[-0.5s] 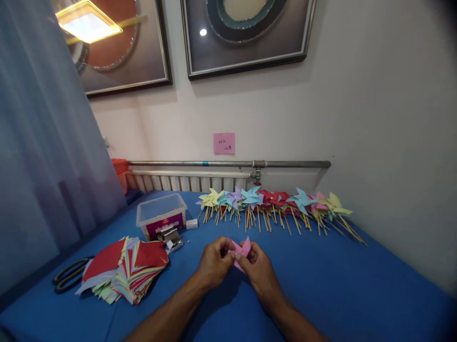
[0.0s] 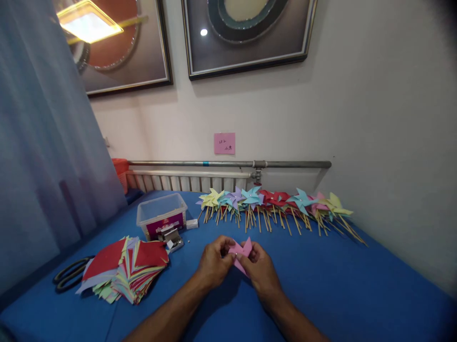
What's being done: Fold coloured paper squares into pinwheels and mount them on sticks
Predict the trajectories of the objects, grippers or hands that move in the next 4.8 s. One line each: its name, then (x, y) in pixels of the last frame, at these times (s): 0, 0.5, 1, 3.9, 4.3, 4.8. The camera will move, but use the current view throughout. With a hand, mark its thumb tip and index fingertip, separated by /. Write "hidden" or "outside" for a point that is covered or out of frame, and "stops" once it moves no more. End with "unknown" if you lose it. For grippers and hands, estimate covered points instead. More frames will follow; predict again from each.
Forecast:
thin wooden stick: hidden hidden hidden hidden (181, 216) (228, 235)
left hand: (234, 255)/(235, 246) (239, 258)/(238, 256) (240, 259)/(238, 259) unknown
right hand: (235, 251)/(240, 245) (234, 253)/(238, 247) (233, 253)/(235, 251) (233, 255)/(231, 252) (238, 251)/(237, 247) (242, 247)/(243, 247)

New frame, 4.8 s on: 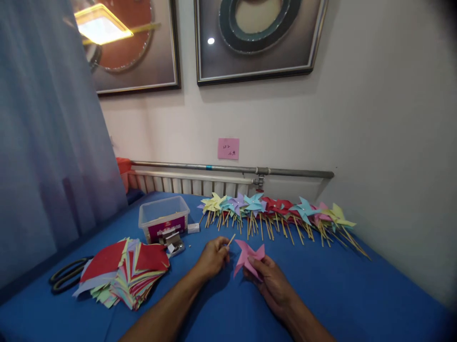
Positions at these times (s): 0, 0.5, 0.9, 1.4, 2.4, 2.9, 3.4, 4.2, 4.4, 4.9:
pink paper pinwheel: (248, 257) (250, 257) (250, 257) (249, 257) (251, 256) (251, 255) (251, 256) (249, 233) (248, 231) (245, 229)
thin wooden stick: (230, 241) hidden hidden hidden hidden hidden hidden (239, 250) stops
left hand: (232, 247)/(231, 248) (241, 267)/(239, 272) (239, 267)/(237, 270) (238, 266)/(237, 270) (236, 270)/(238, 275) (243, 266)/(239, 275) (243, 268)/(240, 274) (238, 261)/(234, 263) stops
right hand: (246, 255)/(246, 254) (247, 254)/(246, 253) (246, 254)/(246, 252) (246, 254)/(246, 252) (246, 255)/(249, 256) (247, 254)/(248, 255) (247, 254)/(249, 254) (262, 243)/(263, 242) (259, 244)/(258, 242) (248, 252)/(245, 247)

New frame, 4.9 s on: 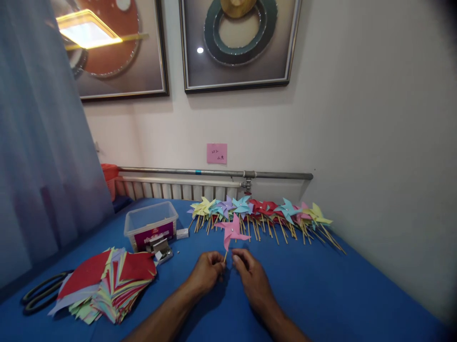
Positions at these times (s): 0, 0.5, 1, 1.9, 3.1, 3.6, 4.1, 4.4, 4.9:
right hand: (234, 253)/(232, 249) (246, 246)/(241, 243) (248, 244)/(246, 240) (244, 248)/(242, 245) (252, 243)/(253, 235) (232, 260)/(227, 253) (247, 248)/(246, 241) (246, 249)/(246, 240) (239, 256)/(235, 248)

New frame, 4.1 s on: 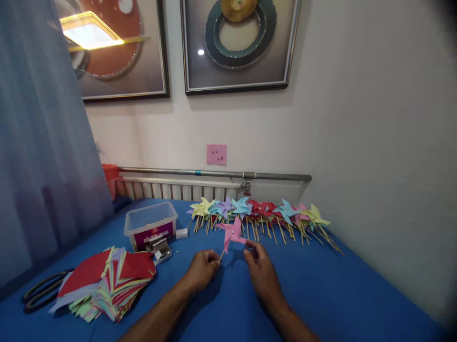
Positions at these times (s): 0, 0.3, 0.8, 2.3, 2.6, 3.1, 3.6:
right hand: (246, 247)/(244, 241) (244, 248)/(244, 240) (237, 256)/(234, 248) (251, 244)/(251, 238) (239, 252)/(236, 247) (229, 264)/(224, 265) (227, 265)/(226, 275)

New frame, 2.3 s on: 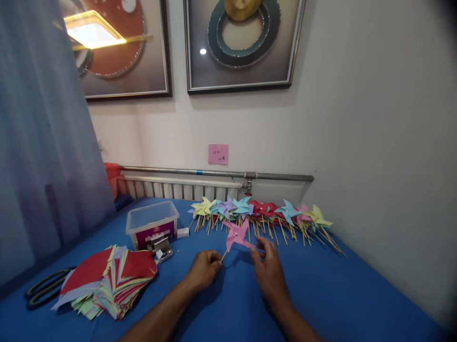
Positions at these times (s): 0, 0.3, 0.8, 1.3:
pink paper pinwheel: (237, 235) (235, 232) (232, 230) (228, 227)
right hand: (253, 245)/(252, 239) (241, 252)/(238, 248) (231, 265)/(226, 265) (229, 266)/(227, 275)

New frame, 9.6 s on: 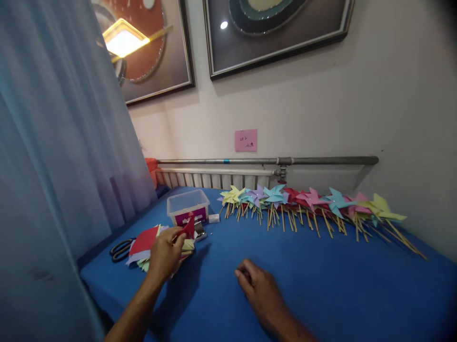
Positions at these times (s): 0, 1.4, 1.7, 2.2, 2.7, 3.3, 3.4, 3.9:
red paper square: (187, 229) (262, 251) (264, 253) stops
left hand: (186, 233)/(188, 233) (260, 241)/(255, 246) (260, 241)/(254, 244) (251, 243)/(252, 244) (251, 248)/(261, 251) (250, 244)/(256, 246) (249, 243)/(256, 245) (253, 246)/(257, 252)
right hand: (237, 269)/(238, 278) (268, 241)/(263, 241) (263, 243)/(259, 245) stops

